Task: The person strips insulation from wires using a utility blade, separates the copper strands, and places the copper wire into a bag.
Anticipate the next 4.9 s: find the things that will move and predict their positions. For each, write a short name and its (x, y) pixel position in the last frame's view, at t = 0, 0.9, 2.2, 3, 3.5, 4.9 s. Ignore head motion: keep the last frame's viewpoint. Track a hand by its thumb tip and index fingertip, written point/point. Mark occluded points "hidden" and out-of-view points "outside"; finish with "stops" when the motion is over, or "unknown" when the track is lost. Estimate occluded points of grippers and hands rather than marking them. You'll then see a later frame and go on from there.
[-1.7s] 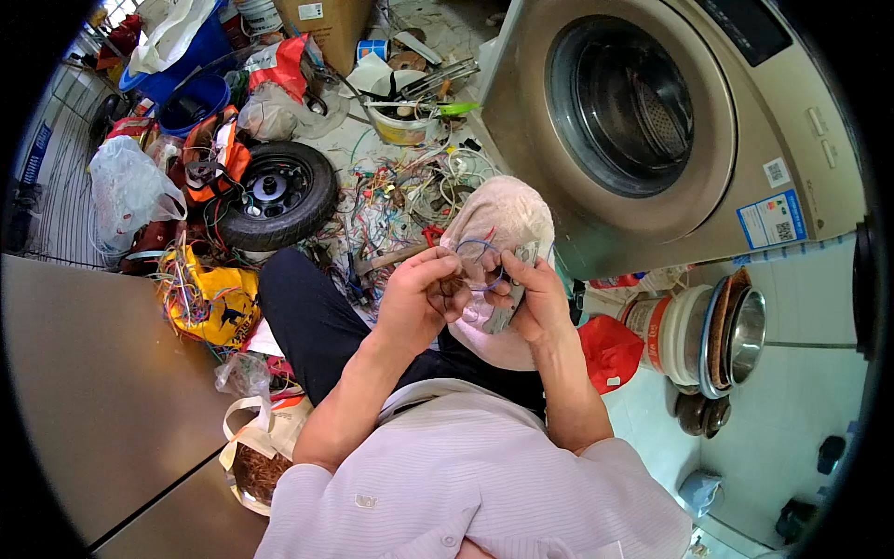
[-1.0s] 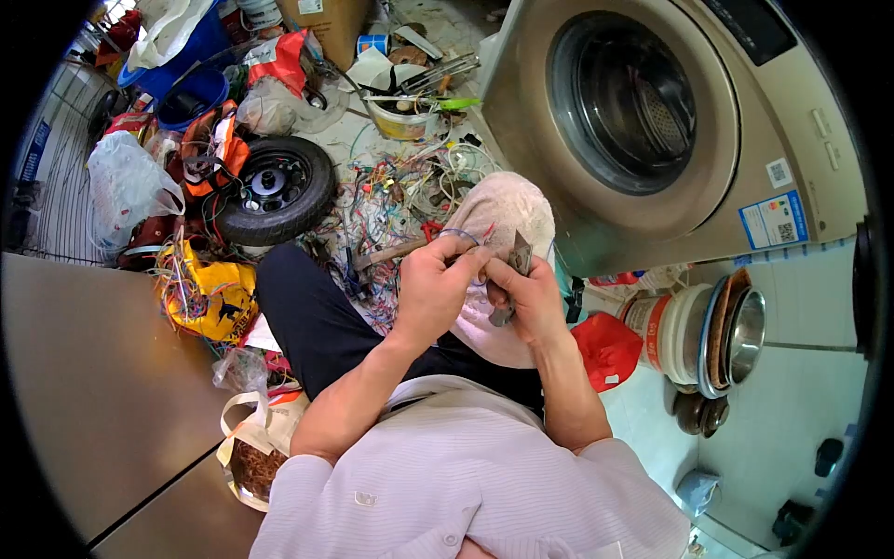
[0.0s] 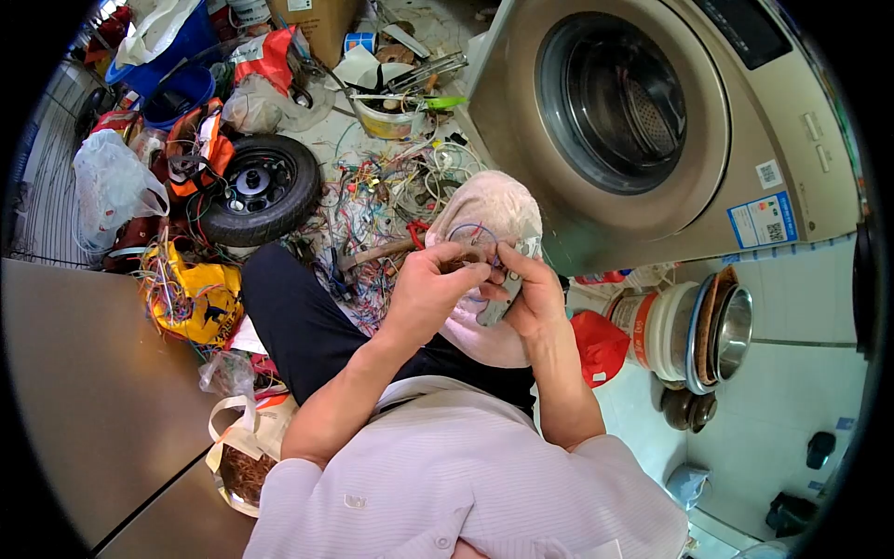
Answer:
metal utility knife: (508, 286) (506, 288) (559, 256) (546, 255) (540, 272) (559, 256)
thin blue wire: (472, 231) (473, 253) (511, 281) (505, 255) (505, 259) (513, 255)
bare copper strands: hidden hidden (459, 261) hidden hidden (408, 242)
left hand: (486, 267)/(495, 258) (463, 258)/(465, 256) (437, 262)/(428, 291) (413, 273)/(407, 304) (493, 271)/(494, 256) (421, 249)/(420, 262)
right hand: (506, 247)/(504, 245) (499, 252)/(497, 252) (548, 237)/(546, 246) (552, 222)/(544, 222) (540, 234)/(528, 245) (563, 224)/(554, 227)

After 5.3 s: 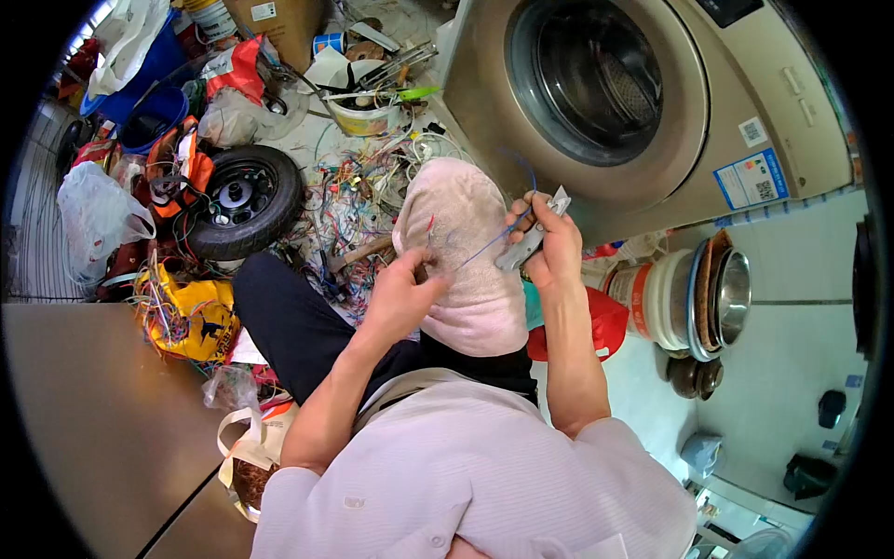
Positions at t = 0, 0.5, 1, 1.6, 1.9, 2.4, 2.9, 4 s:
metal utility knife: (534, 233) (525, 234) (528, 230) (568, 210) (561, 220) (553, 225) (549, 215) (546, 217)
thin blue wire: (490, 243) (485, 257) (485, 263) (514, 243) (507, 237) (496, 249) (490, 247) hidden
bare copper strands: (437, 273) (444, 294) (443, 304) (426, 334) (409, 302) (379, 242) (412, 279) hidden
left hand: (441, 277)/(435, 267) (438, 309)/(429, 321) (435, 317)/(427, 328) (412, 340)/(405, 351) (355, 284)/(358, 306) (357, 235)/(354, 264) (421, 279)/(410, 282) (213, 312)/(217, 340)
right hand: (538, 197)/(529, 198) (524, 197)/(518, 199) (524, 194)/(519, 200) (568, 178)/(561, 180) (558, 189)/(552, 194) (546, 196)/(540, 200) (544, 187)/(538, 193) (547, 182)/(540, 182)

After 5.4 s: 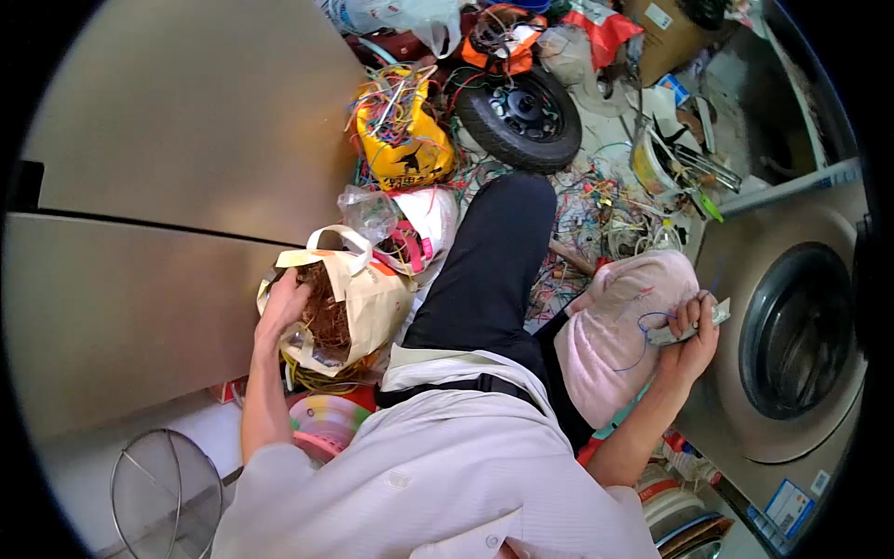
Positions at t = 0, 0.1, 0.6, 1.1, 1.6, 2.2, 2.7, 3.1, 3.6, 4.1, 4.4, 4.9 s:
metal utility knife: (690, 323) (689, 323) (687, 325) (688, 327) (687, 327) (694, 331) (702, 370) (668, 393) (685, 391) (671, 393) (684, 391) (701, 393)
thin blue wire: (647, 327) (648, 322) (647, 325) (646, 327) (647, 326) (660, 340) (673, 353) (669, 335) (661, 361) (659, 371) (666, 366) (669, 357)
left hand: (304, 282)/(303, 277) (305, 283)/(301, 283) (284, 294)/(299, 299) (295, 302)/(298, 300) (290, 304)/(283, 284) (311, 243)/(307, 218) (658, 358)/(661, 355) (661, 338)/(663, 343) (644, 362)/(650, 355) (642, 374)/(645, 370) (645, 366)/(642, 378) (640, 346)/(642, 351)
right hand: (708, 298)/(701, 296) (707, 298)/(701, 297) (706, 297)/(700, 294) (707, 300)/(700, 297) (706, 300)/(700, 297) (712, 309)/(708, 306) (722, 347)/(715, 336) (653, 377)/(658, 368) (684, 363)/(675, 368) (673, 368)/(676, 364) (692, 366)/(700, 360) (711, 370)/(711, 369)

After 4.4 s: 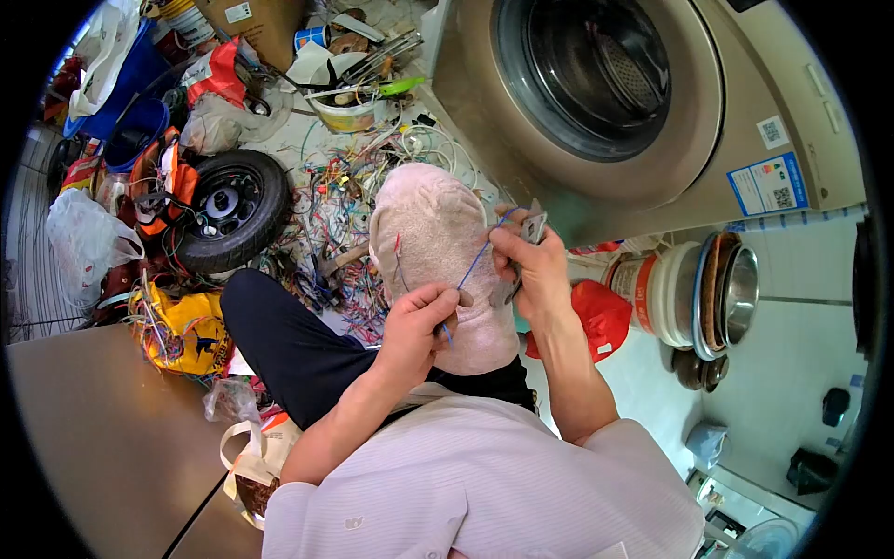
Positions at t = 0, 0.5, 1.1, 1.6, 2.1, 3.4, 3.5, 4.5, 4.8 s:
metal utility knife: (520, 256) (532, 240) (534, 222) (510, 230) (489, 231) (510, 180) (489, 177) (563, 193) (558, 189)
thin blue wire: (472, 266) (460, 262) (439, 276) (221, 326) (135, 358) hidden hidden hidden hidden
left hand: (452, 293)/(464, 302) (422, 292)/(434, 288) (403, 308)/(409, 292) (210, 333)/(214, 332) (121, 362)/(122, 356) (133, 266)/(119, 267) (170, 216)/(157, 215) (323, 181)/(324, 176) (327, 196)/(326, 194)
right hand: (495, 234)/(503, 213) (514, 215)/(516, 212) (519, 201)/(520, 199) (503, 186)/(500, 185) (478, 193)/(474, 194) (482, 154)/(481, 136) (460, 185)/(461, 174) (534, 191)/(532, 189) (527, 186)/(528, 190)

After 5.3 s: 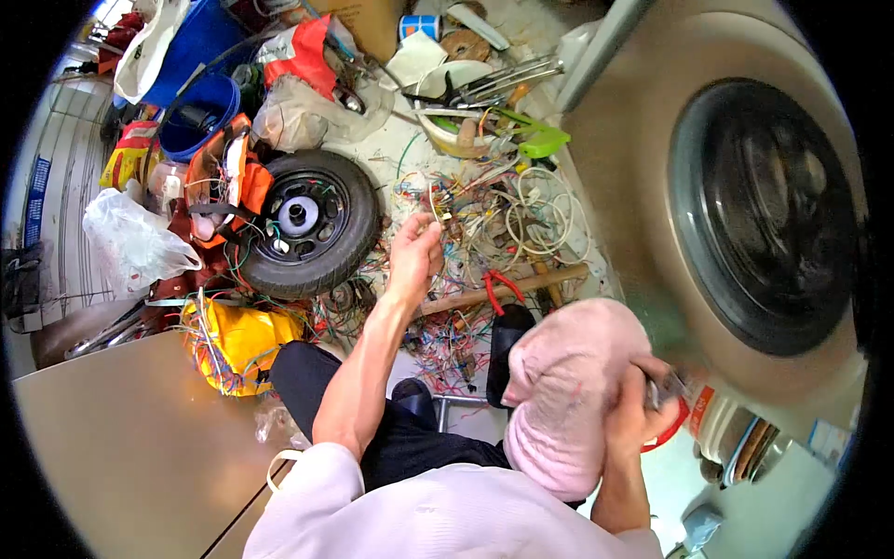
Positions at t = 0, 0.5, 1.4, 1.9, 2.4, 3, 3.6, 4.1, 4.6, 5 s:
metal utility knife: (662, 391) (573, 426) (613, 418) (574, 425) (551, 420) (555, 420) (563, 416) (590, 457) (539, 482) (593, 475)
thin white wire: (430, 204) (535, 416) (548, 446) (538, 385) (551, 385) (558, 383) (522, 429) (511, 458) (509, 485) (467, 457)
left hand: (437, 225)/(438, 224) (526, 429)/(531, 422) (515, 472)/(515, 470) (511, 417)/(516, 427) (523, 403)/(527, 420) (522, 411)/(526, 416) (497, 452)/(495, 460) (477, 478)/(476, 481) (496, 498)/(499, 488) (447, 470)/(451, 464)
right hand: (630, 373)/(629, 365) (540, 428)/(549, 421) (599, 406)/(594, 410) (570, 434)/(585, 403) (553, 431)/(552, 409) (555, 427)/(553, 409) (565, 424)/(565, 409) (571, 459)/(583, 445) (546, 487)/(540, 480) (563, 483)/(571, 472)

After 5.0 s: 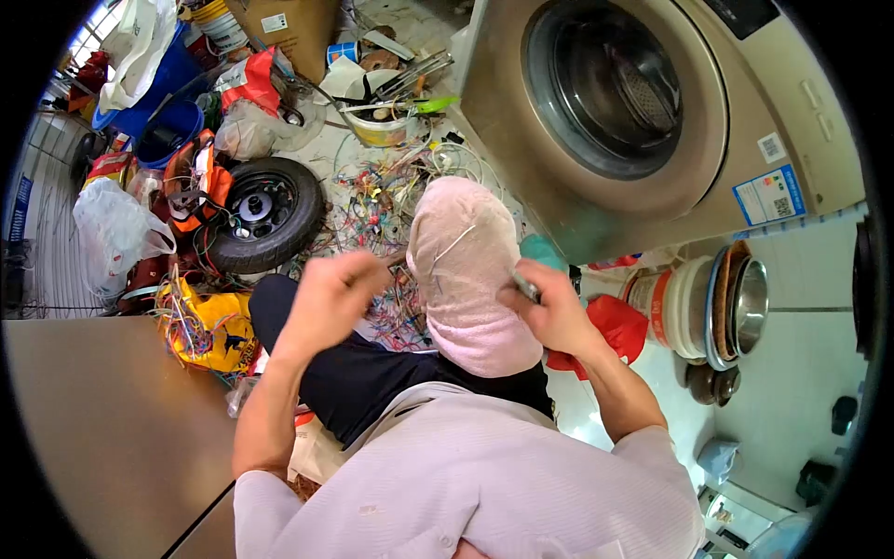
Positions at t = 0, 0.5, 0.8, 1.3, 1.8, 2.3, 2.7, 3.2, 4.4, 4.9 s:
metal utility knife: (525, 286) (519, 251) (531, 247) (496, 260) (496, 261) (498, 264) (497, 264) (497, 263) (547, 262) (509, 274)
thin white wire: (395, 263) (490, 241) (485, 237) (486, 232) (487, 233) (483, 244) (478, 251) (469, 270) (458, 285) (484, 275)
left hand: (381, 279)/(384, 276) (489, 278)/(489, 277) (475, 268)/(475, 273) (475, 260)/(476, 268) (469, 264)/(467, 264) (463, 275)/(461, 280) (462, 284)/(463, 288) (450, 302)/(448, 309) (436, 315)/(437, 322) (464, 311)/(468, 318)
right hand: (501, 303)/(502, 288) (494, 261)/(495, 269) (523, 247)/(526, 225) (502, 273)/(494, 245) (502, 274)/(489, 247) (504, 279)/(487, 251) (503, 278)/(489, 251) (505, 276)/(492, 251) (513, 276)/(511, 265) (479, 289)/(482, 295)

